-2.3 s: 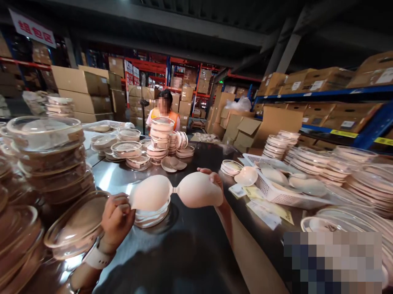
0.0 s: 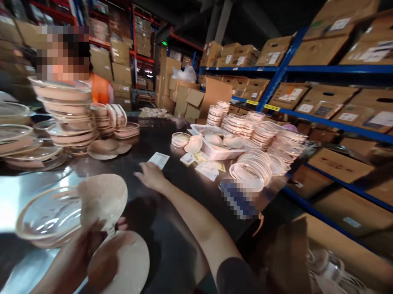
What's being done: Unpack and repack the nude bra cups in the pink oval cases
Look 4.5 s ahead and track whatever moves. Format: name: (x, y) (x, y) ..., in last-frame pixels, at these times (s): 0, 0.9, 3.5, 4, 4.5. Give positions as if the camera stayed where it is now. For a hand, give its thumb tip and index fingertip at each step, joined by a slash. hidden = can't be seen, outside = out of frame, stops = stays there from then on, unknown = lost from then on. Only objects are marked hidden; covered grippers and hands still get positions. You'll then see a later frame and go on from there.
pair of nude bra cups: (112, 233) (105, 232) hidden hidden (104, 258)
yellow and white sachet: (158, 161) (146, 155) hidden hidden (144, 182)
left hand: (104, 218)/(112, 221) (68, 211)/(114, 207) unknown
right hand: (134, 174)/(138, 167) (148, 160)/(145, 160) unknown

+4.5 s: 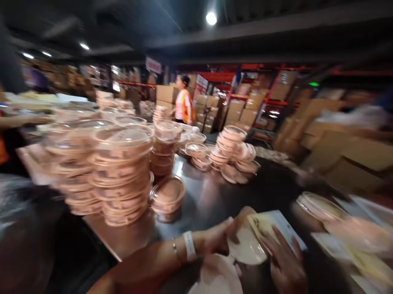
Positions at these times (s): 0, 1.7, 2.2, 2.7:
pair of nude bra cups: (232, 260) hidden (242, 233) (249, 239)
yellow and white sachet: (276, 231) (233, 226) (266, 238) (273, 239)
right hand: (268, 253)/(255, 238) (230, 284)/(221, 275) (249, 254)/(245, 237) (256, 258)/(249, 239)

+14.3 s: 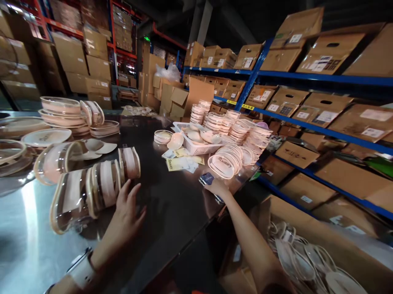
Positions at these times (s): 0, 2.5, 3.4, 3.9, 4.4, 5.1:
pink oval case with clear lid: (129, 164) (126, 192) (120, 190) (129, 197) (112, 191) (130, 199)
left hand: (144, 203)/(141, 185) (115, 202)/(100, 185) (93, 182)/(98, 174) (102, 186)/(105, 181) (83, 183)/(96, 181) unknown
right hand: (206, 186)/(212, 180) (147, 166)/(155, 176) (136, 178)/(133, 175) unknown

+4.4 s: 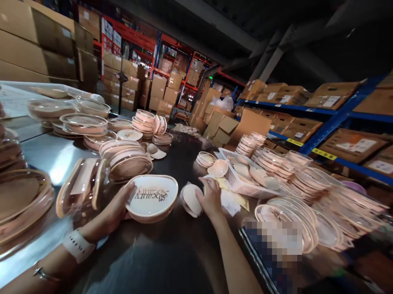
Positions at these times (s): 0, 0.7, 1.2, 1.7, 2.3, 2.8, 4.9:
pink oval case with clear lid: (152, 198) (162, 214) (153, 201) (153, 196) (148, 207) (150, 207) (157, 201)
small white wipe: hidden hidden hidden (188, 195) (183, 223) (179, 211) (221, 200)
right hand: (195, 192)/(195, 185) (165, 220)/(162, 219) (170, 214)/(166, 219) (192, 187)/(190, 190) (174, 203)/(171, 188) (170, 200)/(169, 190) (210, 181)/(210, 182)

